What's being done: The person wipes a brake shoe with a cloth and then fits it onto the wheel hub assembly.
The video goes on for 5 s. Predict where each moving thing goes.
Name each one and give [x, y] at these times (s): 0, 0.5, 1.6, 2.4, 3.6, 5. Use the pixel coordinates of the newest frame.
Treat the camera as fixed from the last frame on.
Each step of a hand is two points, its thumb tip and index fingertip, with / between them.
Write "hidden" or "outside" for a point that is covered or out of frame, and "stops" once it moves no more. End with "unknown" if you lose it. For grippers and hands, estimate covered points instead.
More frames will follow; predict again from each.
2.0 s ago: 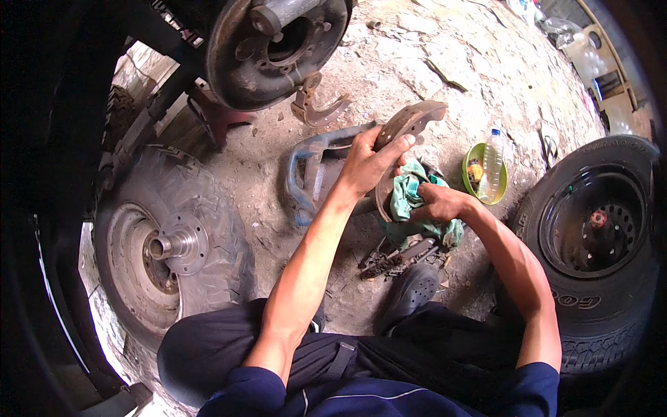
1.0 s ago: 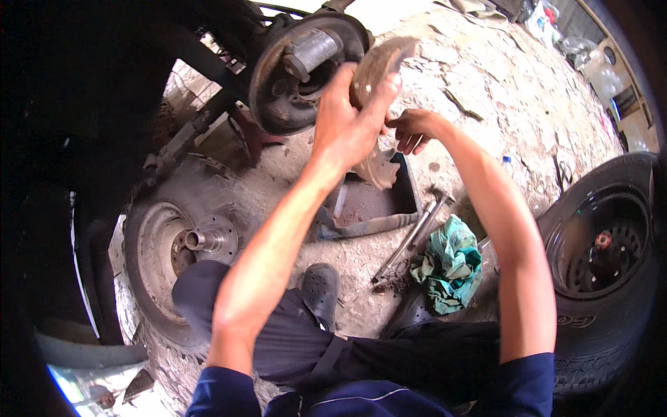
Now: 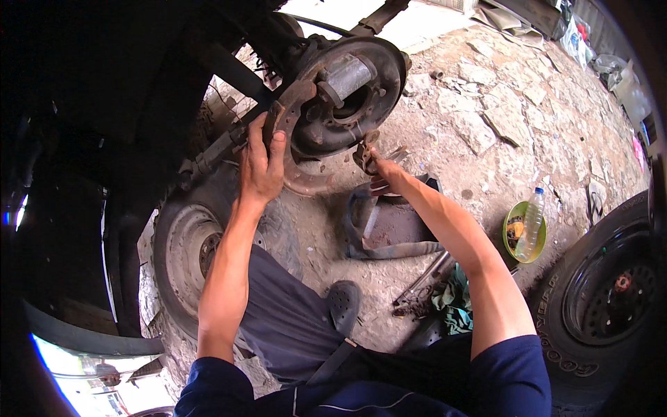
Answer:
rusty curved brake shoe: [283, 154] [284, 152] [298, 142] [293, 144] [288, 136] [288, 147]
rusty brake shoe with lever: [377, 163] [372, 161] [423, 106] [408, 97] [408, 88] [413, 86]
left hand: [280, 134]/[268, 112] [288, 144]/[271, 120] [304, 144]/[287, 121] [297, 144]/[277, 123] [292, 143]/[269, 124] [291, 150]/[269, 130]
right hand: [370, 147]/[371, 171] [369, 150]/[370, 168] [402, 115]/[425, 109] [417, 80]/[422, 71] [409, 77]/[407, 61] [409, 80]/[406, 63]

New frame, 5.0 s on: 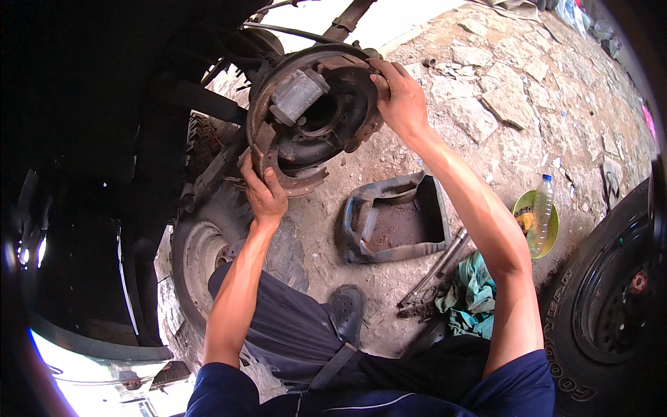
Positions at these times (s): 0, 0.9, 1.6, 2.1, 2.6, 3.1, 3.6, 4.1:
rusty curved brake shoe: [267, 167] [277, 161] [272, 157] stops
left hand: [269, 170]/[248, 153] [284, 160]/[262, 154] [282, 156]/[257, 151] stops
right hand: [379, 79]/[372, 62] [384, 77]/[394, 70] stops

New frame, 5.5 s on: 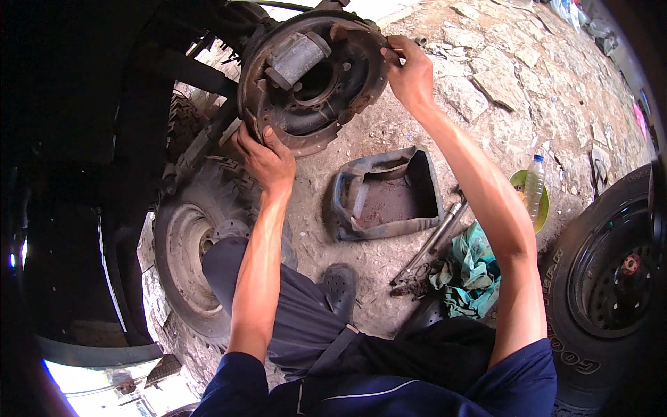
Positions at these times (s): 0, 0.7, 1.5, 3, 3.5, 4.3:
rusty brake shoe with lever: [376, 65] [377, 62] [372, 58] [377, 58] [393, 80] [369, 129]
left hand: [269, 126]/[244, 120] [270, 127]/[244, 120] [271, 123]/[245, 120] [272, 121]/[244, 108] stops
right hand: [388, 59]/[389, 41] [383, 51]/[384, 39] [382, 51]/[379, 37] [372, 57]/[386, 35] [394, 70]/[404, 62] [371, 130]/[371, 136]

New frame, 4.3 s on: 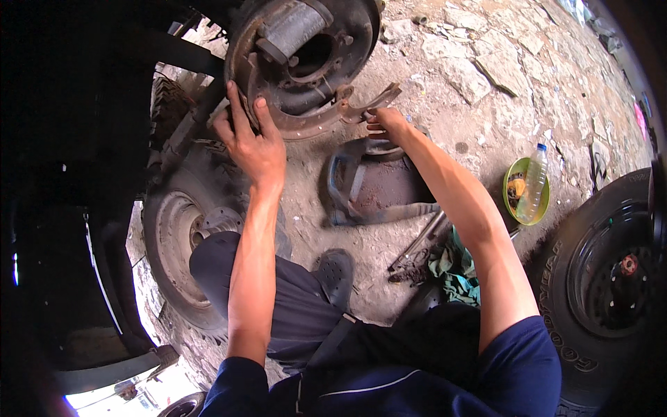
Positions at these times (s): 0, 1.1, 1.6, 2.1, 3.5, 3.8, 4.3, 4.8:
rusty brake shoe with lever: [370, 108] [359, 127] stops
red brake return spring: hidden hidden hidden [516, 109] [289, 76] [285, 71] [288, 71] [299, 66]
right hand: [368, 109]/[368, 115] [508, 188]/[508, 187] [520, 176]/[517, 170] [515, 117]/[515, 103] [302, 76]/[296, 63] [302, 68]/[313, 55] [310, 63]/[319, 51] [335, 56]/[330, 46]

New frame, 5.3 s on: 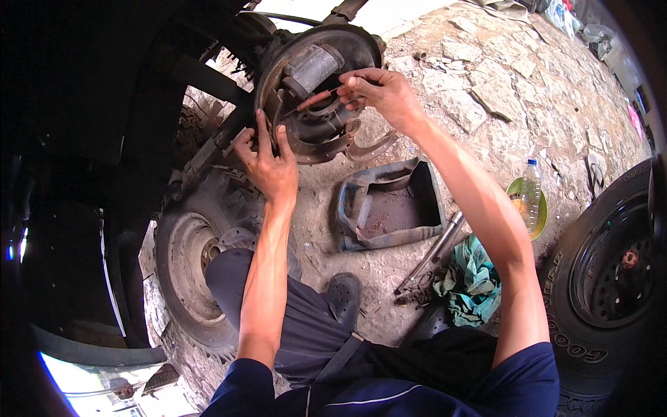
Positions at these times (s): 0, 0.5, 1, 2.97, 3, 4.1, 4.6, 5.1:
rusty brake shoe with lever: [372, 149] [372, 149] [372, 149] [372, 149] [372, 149] [401, 103] [391, 76] [393, 71]
red brake return spring: [315, 100] [315, 100] [313, 102] [323, 87] [320, 89] [320, 92] stops
left hand: [283, 128]/[262, 112] [283, 129]/[262, 111] [283, 129]/[262, 111] [303, 108]/[316, 95] stops
right hand: [349, 79]/[342, 80] [351, 80]/[340, 82] [331, 90]/[319, 95] [332, 83]/[324, 93] [340, 84]/[333, 92] [399, 98]/[423, 84] [384, 73]/[398, 40] [361, 72]/[372, 39]

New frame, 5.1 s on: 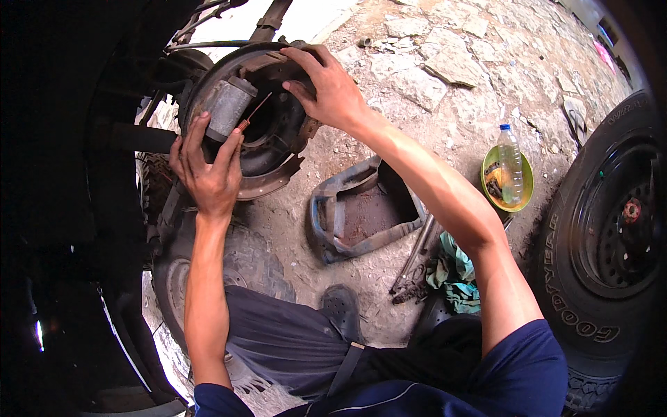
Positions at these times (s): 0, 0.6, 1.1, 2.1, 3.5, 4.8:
rusty curved brake shoe: [214, 172] [216, 172] [215, 171] [215, 174] [220, 173] [245, 176]
red brake return spring: [243, 125] [244, 121] [243, 119] [245, 124] [250, 123] [256, 124]
left hand: [238, 141]/[239, 129] [239, 139]/[241, 126] [239, 137]/[241, 126] [243, 136]/[229, 114] [263, 153]/[250, 137] [260, 177]/[225, 178]
right hand: [287, 87]/[288, 48] [267, 99]/[281, 63] [257, 104]/[266, 89] [265, 96]/[270, 88] [271, 92]/[274, 84] [274, 89]/[278, 80]

